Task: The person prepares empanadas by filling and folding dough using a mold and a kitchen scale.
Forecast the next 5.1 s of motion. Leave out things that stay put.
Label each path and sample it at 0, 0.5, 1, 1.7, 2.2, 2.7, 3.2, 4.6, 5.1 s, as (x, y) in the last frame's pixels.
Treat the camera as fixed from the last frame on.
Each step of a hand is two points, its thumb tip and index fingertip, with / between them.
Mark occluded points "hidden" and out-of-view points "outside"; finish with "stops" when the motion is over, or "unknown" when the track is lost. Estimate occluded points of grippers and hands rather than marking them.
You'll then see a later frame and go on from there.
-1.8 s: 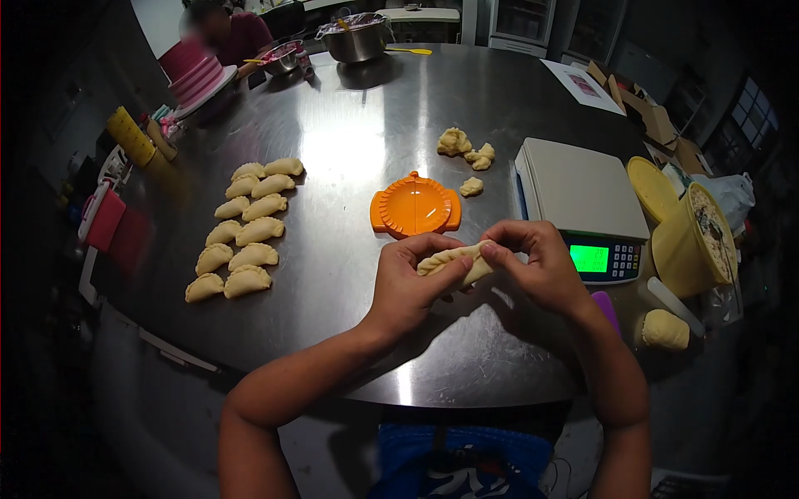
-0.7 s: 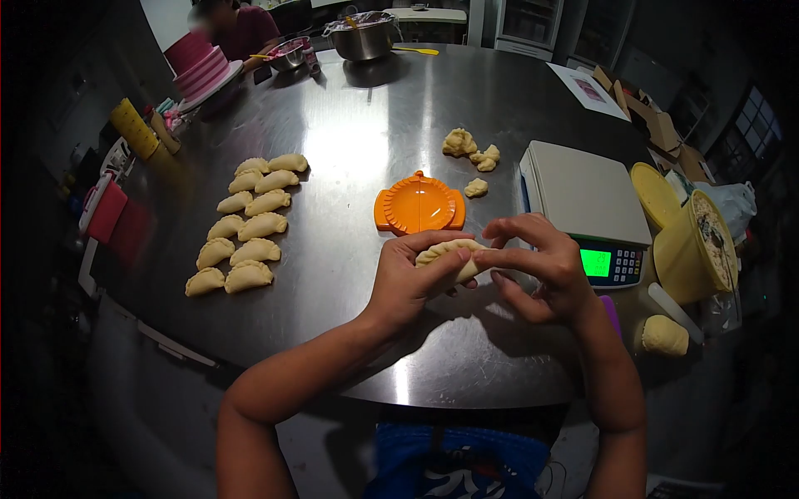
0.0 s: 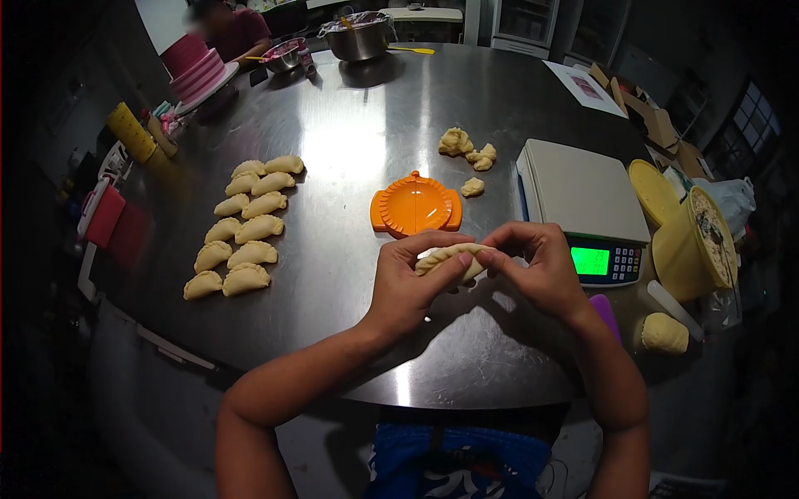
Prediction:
left hand: (467, 255)/(471, 241) (461, 244)/(468, 236) (467, 250)/(473, 246) (468, 251)/(476, 247) (475, 259)/(481, 252) (475, 261)/(481, 257) (459, 241)/(468, 235) (471, 251)/(477, 241) (468, 265)/(461, 225)
right hand: (480, 257)/(478, 255) (480, 251)/(477, 243) (488, 254)/(492, 246) (480, 257)/(484, 251) (481, 265)/(488, 264) (482, 269)/(487, 267) (488, 255)/(490, 253) (479, 256)/(480, 252) (469, 277)/(468, 262)

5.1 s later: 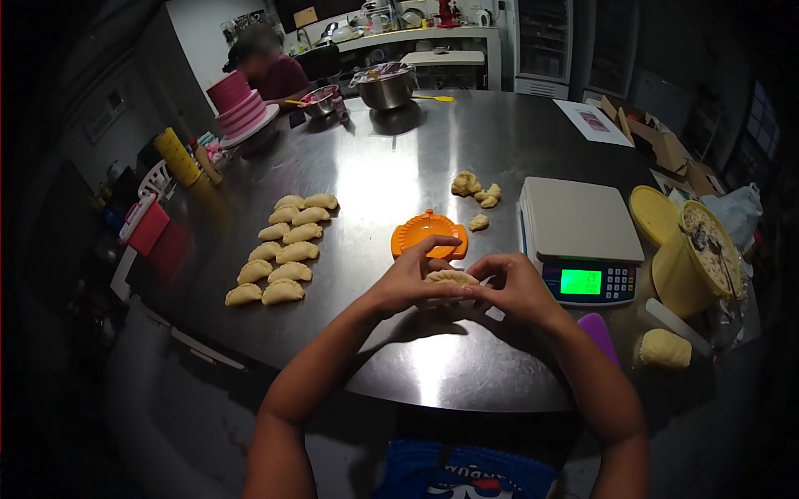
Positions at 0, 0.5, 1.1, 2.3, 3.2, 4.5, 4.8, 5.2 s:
crimped empanada: (452, 281) (450, 288) (451, 279) (450, 275) (458, 272) (229, 287) (236, 215) (254, 203)
left hand: (462, 281)/(461, 251) (460, 308)/(463, 253) (462, 298)/(462, 260) (460, 287)/(459, 261) (457, 294)/(458, 260) (230, 297)/(227, 288) (237, 221)/(235, 215) (254, 207)/(253, 202)
right hand: (465, 293)/(466, 282) (464, 290)/(463, 275) (468, 282)/(465, 272) (468, 275)/(471, 273) (466, 290)/(467, 263) (449, 317)/(445, 288) (448, 323)/(446, 296) (442, 321)/(442, 295)

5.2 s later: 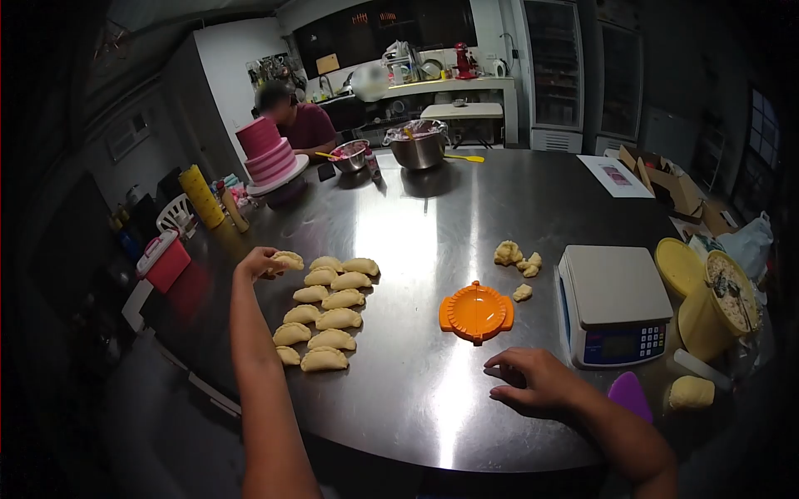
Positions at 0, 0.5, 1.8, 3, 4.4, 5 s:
orange empanada mold: (476, 312) (476, 312) (492, 314) (625, 276) (615, 279) (615, 279)
large dough log: (690, 393) (690, 393) (690, 393) (690, 393) (549, 408) (513, 415)
purple dough scraper: (629, 397) (629, 397) (629, 397) (627, 419) outside (620, 468)
left hand: (287, 265)/(286, 259) (297, 267)/(297, 260) (489, 350)/(503, 293) (641, 308)/(624, 245) (555, 431)/(550, 391) (527, 431)/(516, 392)
right hand: (496, 392)/(494, 367) (491, 392)/(490, 369) (499, 397)/(498, 379) (617, 448)/(629, 414) outside (630, 474)/(628, 462)

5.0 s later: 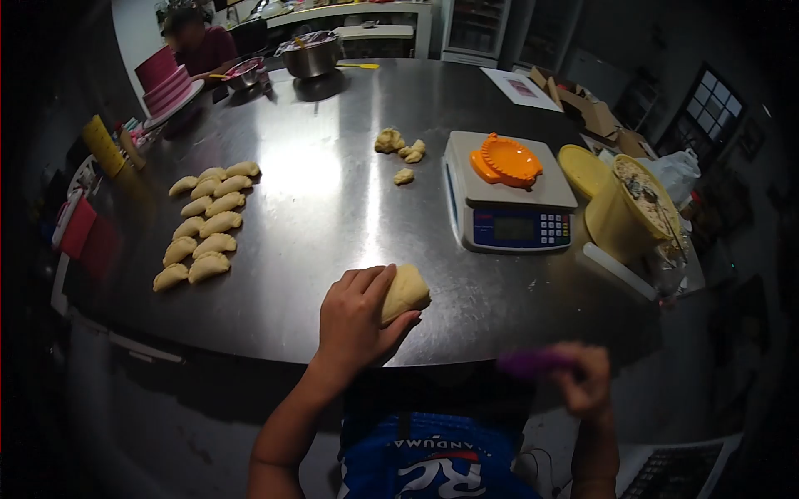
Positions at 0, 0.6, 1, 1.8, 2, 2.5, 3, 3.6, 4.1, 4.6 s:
large dough log: (395, 296) (394, 296) (393, 297) (452, 180) (520, 131) (516, 148) (518, 147) (531, 116) (411, 300) (400, 308)
purple dough scraper: (537, 363) (523, 298) (488, 284) (485, 323) (493, 323) (500, 327) (502, 338) (530, 307) (540, 292) (425, 274)
left hand: (416, 316)/(395, 271) (412, 317)/(390, 270) (411, 317)/(387, 272) (471, 201)/(453, 156) (537, 149)/(521, 117) (532, 167)/(515, 125) (527, 168)/(510, 143) (545, 138)/(527, 111) (425, 324)/(416, 281) (421, 325)/(403, 280)
right hand: (550, 370)/(544, 354) (535, 301)/(547, 262) (492, 290)/(500, 268) (484, 344)/(496, 287) (489, 340)/(502, 290) (489, 345)/(505, 298) (495, 350)/(518, 310) (530, 300)/(530, 299) (547, 279)/(545, 277) (434, 282)/(450, 264)

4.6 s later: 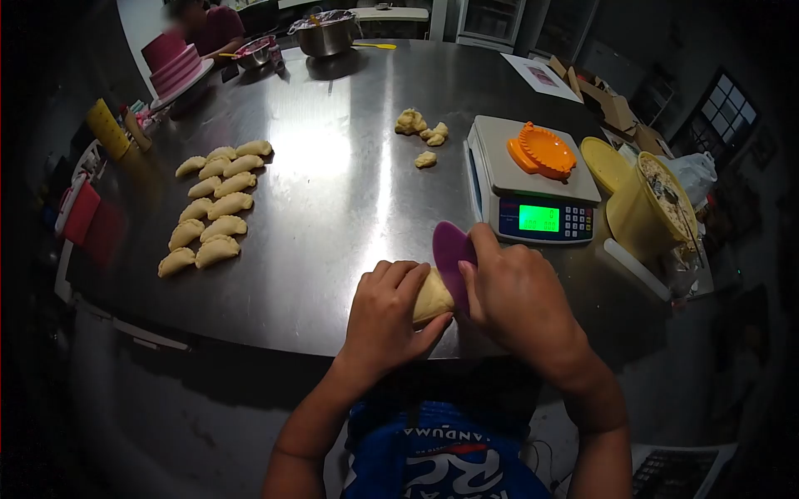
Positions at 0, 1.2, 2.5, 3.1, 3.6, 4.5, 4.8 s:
purple dough scraper: (456, 266) (452, 268) (531, 291) stops
small dough slice: hidden hidden (457, 287) (498, 236) (547, 142) stops
right hand: (463, 274)/(482, 256) (448, 265)/(460, 256) (471, 306)/(443, 262) (514, 245)/(500, 216) (560, 150)/(561, 134) (565, 146)/(572, 135) (548, 141)/(558, 125)

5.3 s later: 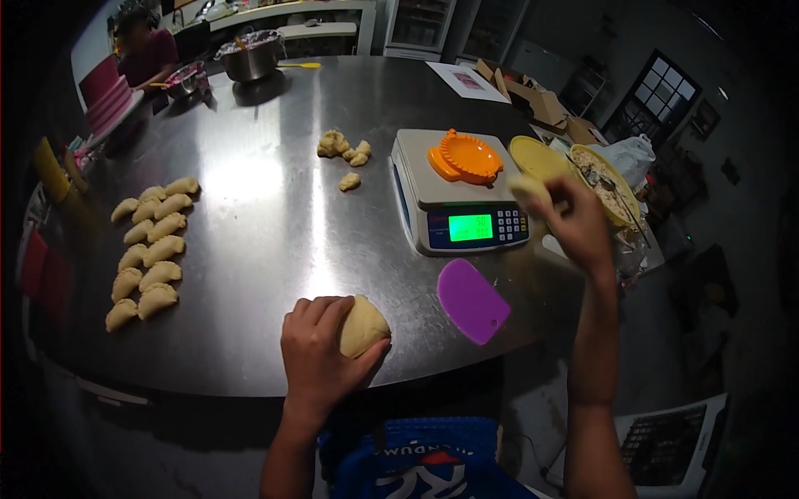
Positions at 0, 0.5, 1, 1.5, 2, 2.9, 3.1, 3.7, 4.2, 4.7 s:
purple dough scraper: (472, 301) (472, 301) (472, 301) (472, 301) (472, 301) (458, 296) (457, 294) (427, 277) (380, 301) (382, 305)
small dough slice: (529, 192) (547, 270) (414, 355) (406, 352) (404, 350) (405, 357) stops
left hand: (381, 343)/(352, 307) (380, 349)/(347, 307) (364, 356)/(341, 313) (364, 350)/(336, 311) (366, 352)/(336, 311) (367, 354)/(337, 312) (366, 353)/(335, 314) stops
right hand: (532, 198)/(540, 193) (545, 273)/(553, 268) (414, 366)/(435, 358) (404, 363)/(425, 357) (400, 368)/(421, 347) (459, 324)/(491, 280) (455, 324)/(484, 280) (429, 298)/(435, 274) (389, 319)/(390, 297) (392, 331)/(389, 307)

